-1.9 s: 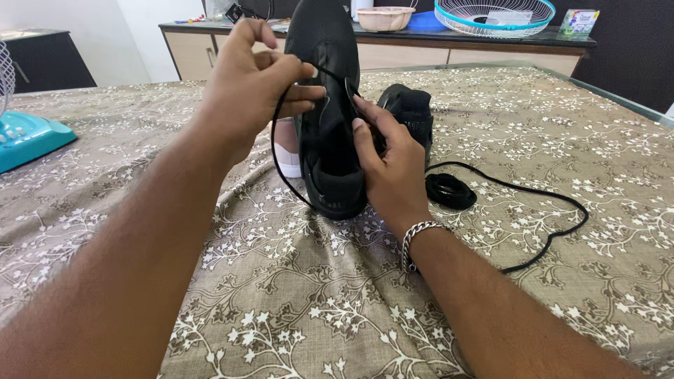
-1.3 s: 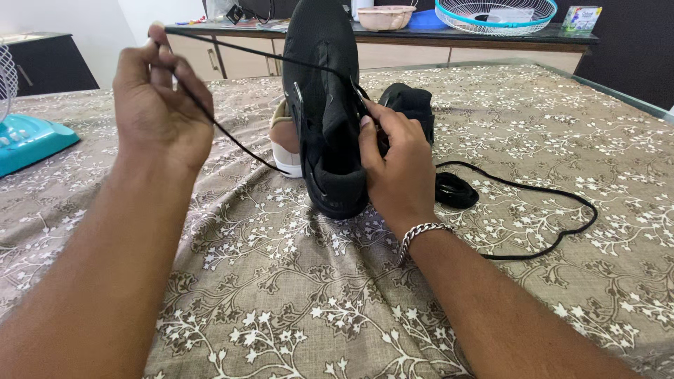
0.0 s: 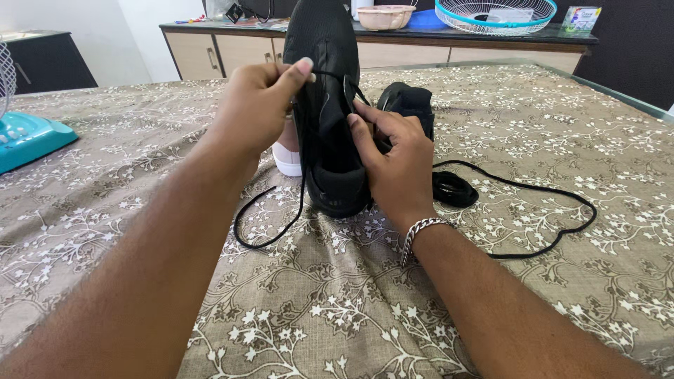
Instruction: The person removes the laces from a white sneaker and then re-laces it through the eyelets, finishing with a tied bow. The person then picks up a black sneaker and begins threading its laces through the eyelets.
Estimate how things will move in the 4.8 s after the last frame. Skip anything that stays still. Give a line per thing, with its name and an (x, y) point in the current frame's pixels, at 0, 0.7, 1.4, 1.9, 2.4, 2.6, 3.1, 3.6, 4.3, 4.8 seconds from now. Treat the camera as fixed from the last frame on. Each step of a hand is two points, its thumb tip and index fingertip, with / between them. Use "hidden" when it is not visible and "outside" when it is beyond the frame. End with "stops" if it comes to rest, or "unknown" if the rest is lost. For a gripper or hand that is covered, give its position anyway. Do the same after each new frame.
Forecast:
left hand: (305, 65)/(308, 89) (257, 65)/(271, 88) (284, 75)/(289, 76) (260, 99)/(275, 96) (254, 97)/(269, 109) (264, 102)/(286, 114) (307, 103)/(302, 94) (250, 86)/(259, 87) (233, 85)/(237, 97) (282, 84)/(283, 90)

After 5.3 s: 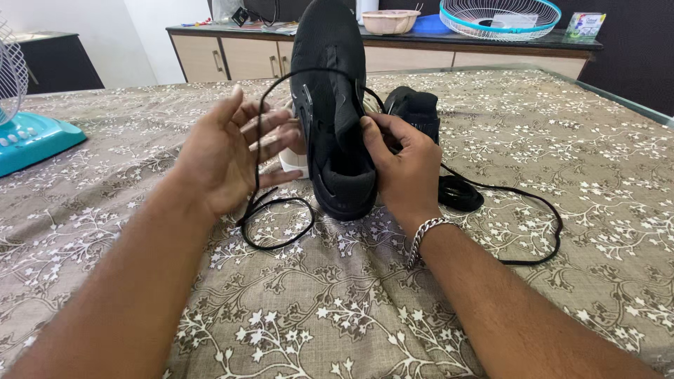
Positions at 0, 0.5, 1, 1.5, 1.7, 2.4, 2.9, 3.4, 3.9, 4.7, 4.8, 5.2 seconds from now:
black shoelace: (326, 69) (330, 89) (327, 87) (322, 82) (323, 76) (363, 148) (348, 165) (346, 166) (341, 164) (337, 169) stops
left hand: (236, 100)/(268, 117) (267, 198)/(262, 190) (130, 144)/(117, 135) (86, 21)/(76, 14) (224, 14)/(218, 12) (333, 69)/(319, 46) (344, 72)/(331, 84) (336, 74)/(333, 73) (328, 76)/(325, 73) (308, 84)/(319, 72) stops
right hand: (364, 121)/(366, 119) (364, 120)/(366, 117) (363, 122)/(364, 118) (358, 107)/(375, 96) (351, 26)/(351, 25) (416, 7)/(408, 11) (356, 48)/(356, 40) (353, 64)/(359, 52) (348, 52)/(351, 44) (344, 64)/(338, 58) (344, 65)/(337, 60) (345, 65)/(334, 55)

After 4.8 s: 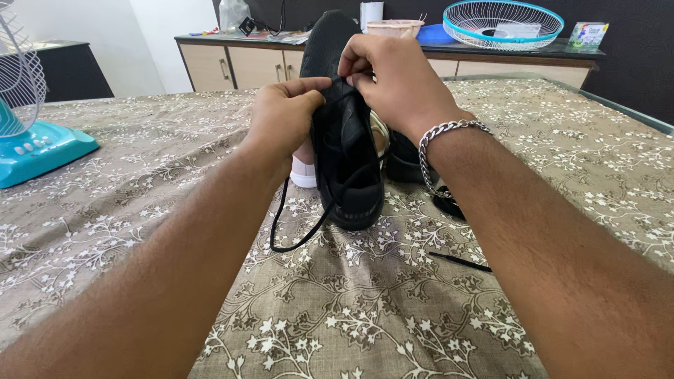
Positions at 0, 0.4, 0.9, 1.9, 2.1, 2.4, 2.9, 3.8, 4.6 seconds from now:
black sneaker: (341, 121) (343, 120) (339, 118) (345, 107) (353, 107) (362, 115) (362, 93) (357, 92) (351, 107)
black shoelace: (347, 180) (347, 184) (340, 187) (353, 194) (367, 206) (383, 218) (398, 187) (331, 100) (330, 106)
left hand: (319, 97)/(330, 85) (321, 97)/(332, 86) (319, 98)/(326, 85) (328, 84)/(338, 65) (336, 80)/(337, 63) (348, 89)/(341, 81) (340, 60)/(329, 54) (311, 63)/(299, 54) (275, 71)/(285, 77)
right hand: (354, 78)/(347, 73) (354, 78)/(344, 69) (342, 72)/(347, 69) (355, 54)/(355, 57) (361, 56)/(356, 56) (367, 72)/(369, 64) (360, 38)/(368, 36) (356, 55)/(366, 36) (360, 103)/(374, 122)

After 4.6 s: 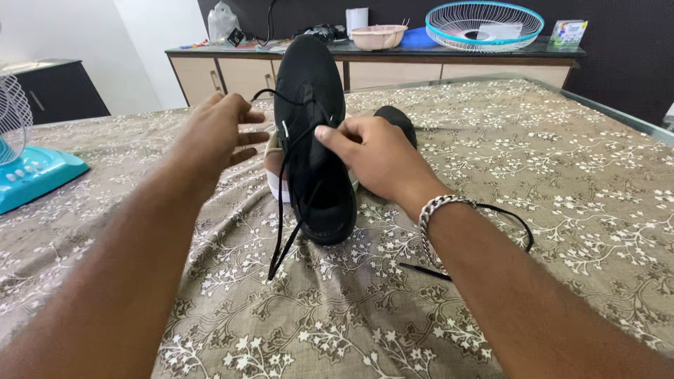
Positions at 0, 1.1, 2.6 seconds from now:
black sneaker: (314, 140) (329, 150) (319, 143)
black shoelace: (298, 138) (307, 112) (303, 116)
left hand: (241, 109)/(253, 113) (168, 126)/(182, 120) (28, 175)/(27, 211)
right hand: (319, 138)/(337, 154) (320, 159)/(351, 151) (332, 148)/(338, 139)

